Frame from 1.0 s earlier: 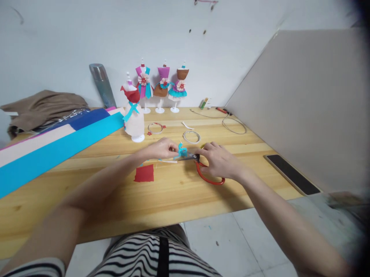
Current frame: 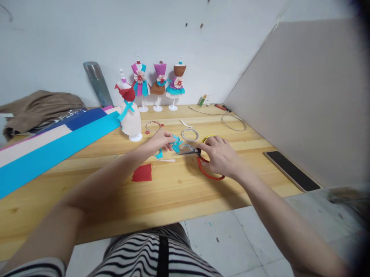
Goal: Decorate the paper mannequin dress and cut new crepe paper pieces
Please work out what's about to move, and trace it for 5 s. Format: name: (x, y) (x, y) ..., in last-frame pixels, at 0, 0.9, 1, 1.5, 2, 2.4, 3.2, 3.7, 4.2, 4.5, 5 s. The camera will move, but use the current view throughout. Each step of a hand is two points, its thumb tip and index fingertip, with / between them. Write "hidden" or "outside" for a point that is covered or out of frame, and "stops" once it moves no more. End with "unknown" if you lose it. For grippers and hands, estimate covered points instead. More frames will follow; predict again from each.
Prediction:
scissors with red and yellow handles: (201, 154) (204, 151) (204, 150) (196, 140) (188, 138) (186, 138) (177, 138) (170, 133) (162, 130) (162, 130) (168, 125)
small blue crepe paper piece: (176, 144) (179, 144) (178, 143) (178, 142) (175, 143) (172, 146) (165, 148) (160, 143) (156, 142) (155, 142) (154, 135)
left hand: (176, 142)/(174, 145) (181, 141)/(179, 144) (180, 140)/(178, 143) (180, 137)/(180, 142) (175, 138)/(176, 146) (176, 135)/(173, 144) (167, 142)/(164, 147) (162, 135)/(163, 140) (159, 141)/(153, 139) (160, 138)/(158, 139) (156, 137)/(152, 135)
right hand: (202, 157)/(194, 147) (203, 156)/(197, 145) (203, 156)/(199, 146) (181, 141)/(188, 134) (174, 140)/(182, 132) (171, 145)/(178, 133) (163, 146)/(170, 135) (158, 145)/(163, 134) (152, 141)/(155, 131) (150, 141)/(158, 131) (159, 130)/(161, 125)

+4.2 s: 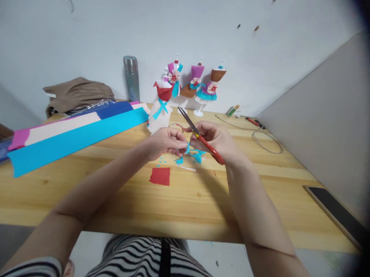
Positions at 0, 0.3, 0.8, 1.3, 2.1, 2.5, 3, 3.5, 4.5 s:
scissors with red and yellow handles: (199, 136) (201, 136) (210, 133) (205, 149) (209, 148) (211, 147) (210, 147) (209, 147) (205, 149)
small blue crepe paper piece: (187, 148) (187, 148) (187, 140) (187, 139) (190, 153) (189, 151) (190, 147) (189, 150) (187, 151)
left hand: (190, 147)/(183, 144) (194, 144)/(188, 144) (190, 142)/(184, 139) (191, 141)/(184, 139) (192, 159)/(193, 151) (192, 153)/(188, 153) (197, 155)/(193, 153) (191, 152)/(187, 151) (190, 154)/(186, 156)
right hand: (186, 146)/(189, 136) (186, 146)/(194, 137) (201, 137)/(197, 131) (198, 151)/(191, 145) (191, 146)/(197, 140) (196, 147)/(200, 138) (194, 146)/(200, 138) (194, 147)/(198, 139) (188, 149)/(195, 142)

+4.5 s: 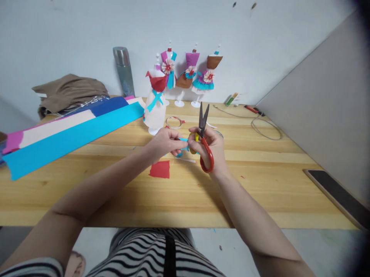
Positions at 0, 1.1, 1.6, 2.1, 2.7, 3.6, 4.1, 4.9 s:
scissors with red and yellow handles: (202, 138) (193, 145) (190, 147) (190, 148) (191, 150) stops
small blue crepe paper piece: (184, 142) (178, 127) (179, 129) (178, 131) stops
left hand: (188, 145)/(183, 147) (181, 131)/(175, 135) (183, 135)/(176, 137) (180, 139)/(176, 140) (179, 140)/(178, 140) (180, 140)/(176, 141) (183, 139)/(174, 140) (179, 140)/(173, 139)
right hand: (185, 140)/(191, 132) (182, 146)/(181, 144) (185, 147)/(177, 149) unknown

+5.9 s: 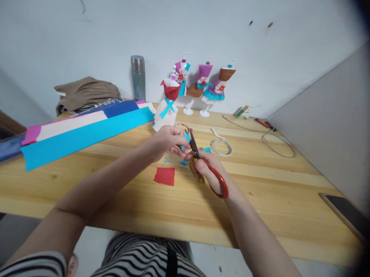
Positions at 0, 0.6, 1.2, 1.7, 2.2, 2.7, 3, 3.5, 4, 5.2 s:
scissors with red and yellow handles: (200, 161) (199, 160) (200, 160) (200, 160) (220, 149) (219, 151) (220, 150) (218, 151) (215, 151) (196, 161)
small blue crepe paper piece: (187, 138) (187, 138) (188, 137) (188, 136) (193, 145) (196, 153) (195, 155) (196, 157) (192, 140) (191, 137)
left hand: (189, 145)/(186, 146) (192, 144)/(184, 147) (189, 145)/(186, 146) (190, 143)/(187, 146) (195, 150)/(191, 152) (197, 159)/(194, 163) (200, 150)/(196, 159) (201, 155)/(192, 159) (196, 140)/(190, 145) (191, 135)/(187, 140)

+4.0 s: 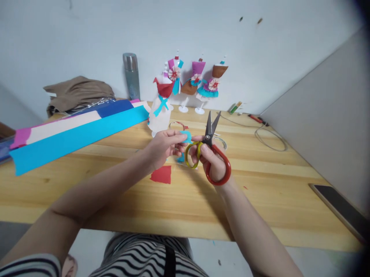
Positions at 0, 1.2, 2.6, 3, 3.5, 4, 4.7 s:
scissors with red and yellow handles: (208, 147) (190, 158) stops
left hand: (190, 137)/(184, 142) (185, 133)/(181, 137) (184, 133)/(180, 139) (183, 133)/(180, 140) (183, 133)/(181, 140) (182, 132)/(180, 138) (185, 137)/(182, 143)
right hand: (200, 145)/(193, 141) (191, 157)/(178, 159) (189, 155)/(178, 159) (190, 154)/(179, 160) (190, 154)/(179, 159) (191, 154)/(179, 160) (190, 158)/(180, 161)

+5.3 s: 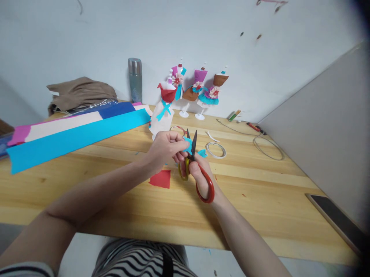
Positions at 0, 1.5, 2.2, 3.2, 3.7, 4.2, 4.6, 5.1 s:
scissors with red and yellow handles: (193, 164) (196, 163) (218, 159) (209, 156) (226, 165) (214, 173) (216, 177) (216, 177)
small blue crepe paper piece: (188, 145) (182, 143) (192, 152) (187, 156) (188, 157) (188, 157) (185, 157) (186, 154)
left hand: (188, 144)/(185, 149) (184, 146)/(177, 148) (194, 152)/(189, 157) (194, 151)/(189, 153) (195, 152)/(189, 154) (194, 151)/(187, 153) (192, 149)/(188, 153) (187, 137)/(188, 144)
right hand: (191, 163)/(182, 166) (190, 163)/(182, 165) (192, 157)/(203, 147) (190, 159)/(195, 147) (210, 167)/(215, 162) (209, 166)/(211, 164) (185, 154)/(191, 159) (187, 153)/(193, 159)

